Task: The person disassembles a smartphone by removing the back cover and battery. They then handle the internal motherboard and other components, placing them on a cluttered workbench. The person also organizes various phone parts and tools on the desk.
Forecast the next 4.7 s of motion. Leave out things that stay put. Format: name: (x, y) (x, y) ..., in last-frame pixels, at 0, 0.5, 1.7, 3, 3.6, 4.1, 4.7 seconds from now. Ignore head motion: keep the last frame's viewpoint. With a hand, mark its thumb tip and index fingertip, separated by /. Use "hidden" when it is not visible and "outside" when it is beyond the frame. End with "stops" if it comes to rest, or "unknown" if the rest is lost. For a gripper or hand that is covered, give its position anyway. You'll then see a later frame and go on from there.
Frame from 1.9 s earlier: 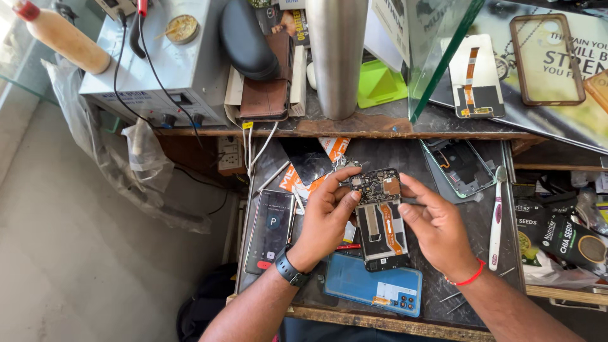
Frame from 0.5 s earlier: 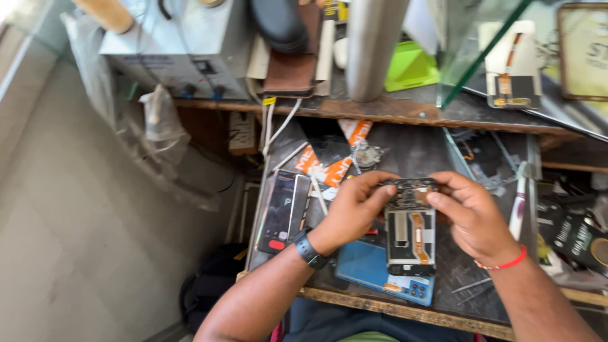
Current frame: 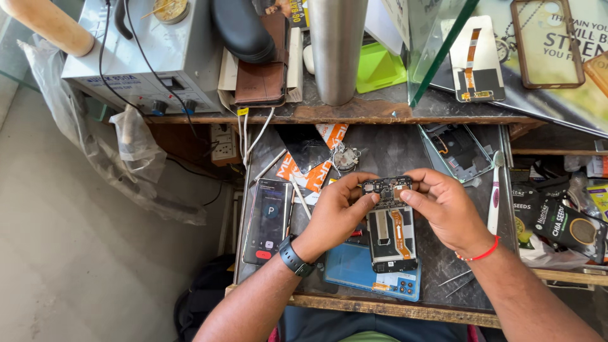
opened phone chassis with motherboard: (390, 224) (390, 225) (388, 213) (430, 180) (430, 180) (429, 179) (425, 182)
left hand: (377, 197)/(380, 181) (375, 196)/(378, 184) (374, 192)/(375, 174) (357, 222)/(349, 180) (355, 217)/(350, 174) (349, 216)/(352, 168) (358, 196)/(349, 179)
right hand: (404, 196)/(396, 182) (403, 192)/(395, 179) (393, 199)/(386, 187) (441, 172)/(440, 151) (442, 172)/(441, 154) (441, 170)/(439, 144) (439, 172)/(435, 151)

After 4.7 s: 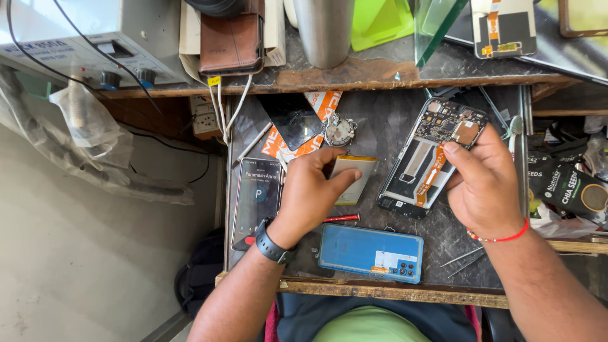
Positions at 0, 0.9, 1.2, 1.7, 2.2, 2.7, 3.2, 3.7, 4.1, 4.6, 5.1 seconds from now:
opened phone chassis with motherboard: (432, 158) (425, 161) (421, 161) (417, 160) (416, 162) (416, 162) (417, 163) (421, 164) (420, 166) stops
white battery with yellow edges: (351, 180) (344, 169) (343, 165) (355, 160) (363, 164) (363, 166) (364, 171) (359, 175) stops
left hand: (355, 174)/(345, 154) (341, 153)/(348, 141) (334, 150)/(347, 135) (358, 167)/(362, 142) (366, 173)/(370, 147) (366, 173)/(371, 147) (365, 171)/(373, 148) (355, 161)/(367, 146) (351, 158)/(364, 149) (353, 161)/(366, 152) (352, 163)/(366, 154)
right hand: (450, 146)/(446, 120) (451, 150)/(441, 126) (447, 152)/(439, 133) (434, 157)/(432, 133) (432, 159)/(430, 138) (432, 160)/(429, 139) (432, 160)/(431, 139) (432, 164)/(430, 142) (432, 164)/(429, 143) (436, 166)/(431, 141) (436, 169)/(431, 146)

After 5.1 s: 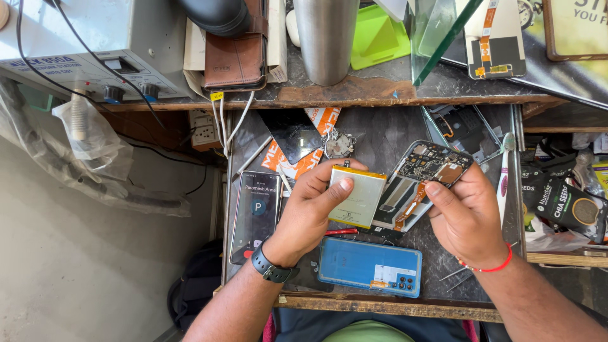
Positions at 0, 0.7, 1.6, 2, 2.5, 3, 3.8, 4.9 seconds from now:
opened phone chassis with motherboard: (418, 187) (412, 188) (392, 181) (393, 181) (410, 176) (419, 176) (410, 189) (408, 190)
white battery with yellow edges: (356, 197) (358, 196) (381, 194) (383, 194) (396, 192) (404, 191) (399, 201) (396, 201)
left hand: (351, 180)/(364, 171) (356, 186)/(366, 173) (378, 213)/(371, 165) (392, 217)/(372, 165) (383, 210)/(374, 163) (384, 209)/(385, 173) (386, 208)/(379, 198) (379, 200)/(370, 196)
right hand: (432, 187)/(427, 164) (424, 187)/(422, 166) (402, 187)/(407, 163) (420, 190)/(412, 155) (429, 184)/(427, 149) (433, 185)/(435, 145) (421, 198)/(425, 166) (420, 199)/(430, 167)

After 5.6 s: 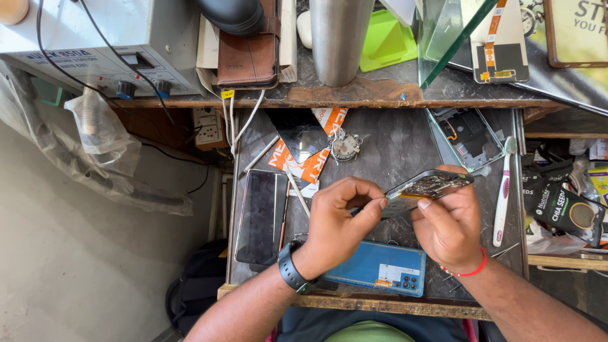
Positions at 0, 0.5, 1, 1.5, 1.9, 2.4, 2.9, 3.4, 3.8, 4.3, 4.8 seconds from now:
opened phone chassis with motherboard: (413, 194) (417, 203) (389, 211) (394, 180) (392, 170) (395, 174) (395, 193) (393, 190) (396, 190) (358, 164) (387, 179)
white battery with yellow edges: (400, 205) (392, 215) (384, 225) (393, 192) (391, 188) (395, 190) (393, 207) (390, 203) (394, 202) (359, 177) (388, 187)
left hand: (381, 203)/(378, 199) (387, 219)/(387, 197) (371, 217)/(369, 203) (376, 197)/(375, 187) (375, 188)/(376, 173) (377, 191)/(380, 172) (381, 185)/(383, 182) (388, 200)/(388, 180) (391, 203)/(389, 181) (352, 171)/(351, 153) (388, 183)/(384, 165)
right hand: (424, 203)/(434, 171) (428, 209)/(436, 178) (405, 213)/(398, 177) (409, 190)/(399, 135) (413, 180)/(403, 134) (417, 185)/(405, 141) (424, 196)/(416, 152) (428, 183)/(415, 160) (427, 183)/(416, 159) (468, 162)/(458, 131) (485, 166)/(480, 139)

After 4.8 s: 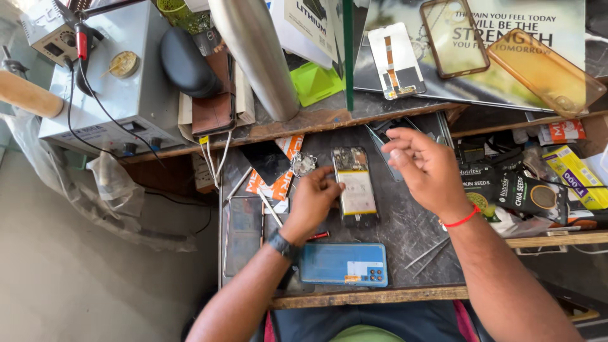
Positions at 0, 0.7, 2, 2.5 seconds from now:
opened phone chassis with motherboard: (355, 186) (368, 153) stops
white battery with yellow edges: (357, 193) (370, 158) stops
wooden drawer full of packets: (534, 185) (534, 185) (559, 169) (555, 140)
left hand: (342, 185)/(339, 172) (351, 222)/(339, 178) (312, 258)/(295, 229) (310, 258)/(295, 231)
right hand: (395, 152)/(389, 133) (494, 184)/(491, 166) (471, 239)/(523, 219) (458, 188)/(502, 160)

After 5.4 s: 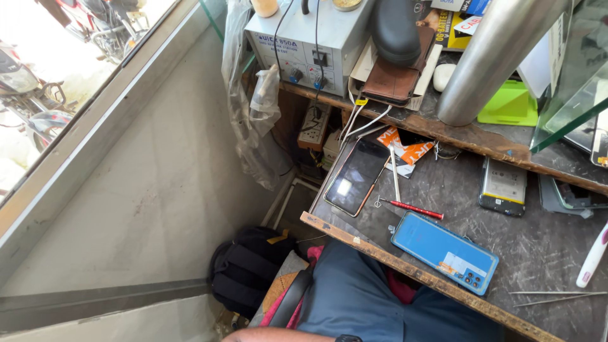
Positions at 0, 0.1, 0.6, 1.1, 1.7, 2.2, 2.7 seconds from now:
black smartphone with orange edge: (357, 177) (357, 177) (357, 177) (357, 177) (381, 152) (384, 155) (385, 240)
dark pull-out work tray with wooden edge: hidden (469, 214) (467, 218) (468, 206) (483, 204) (500, 214) (500, 214)

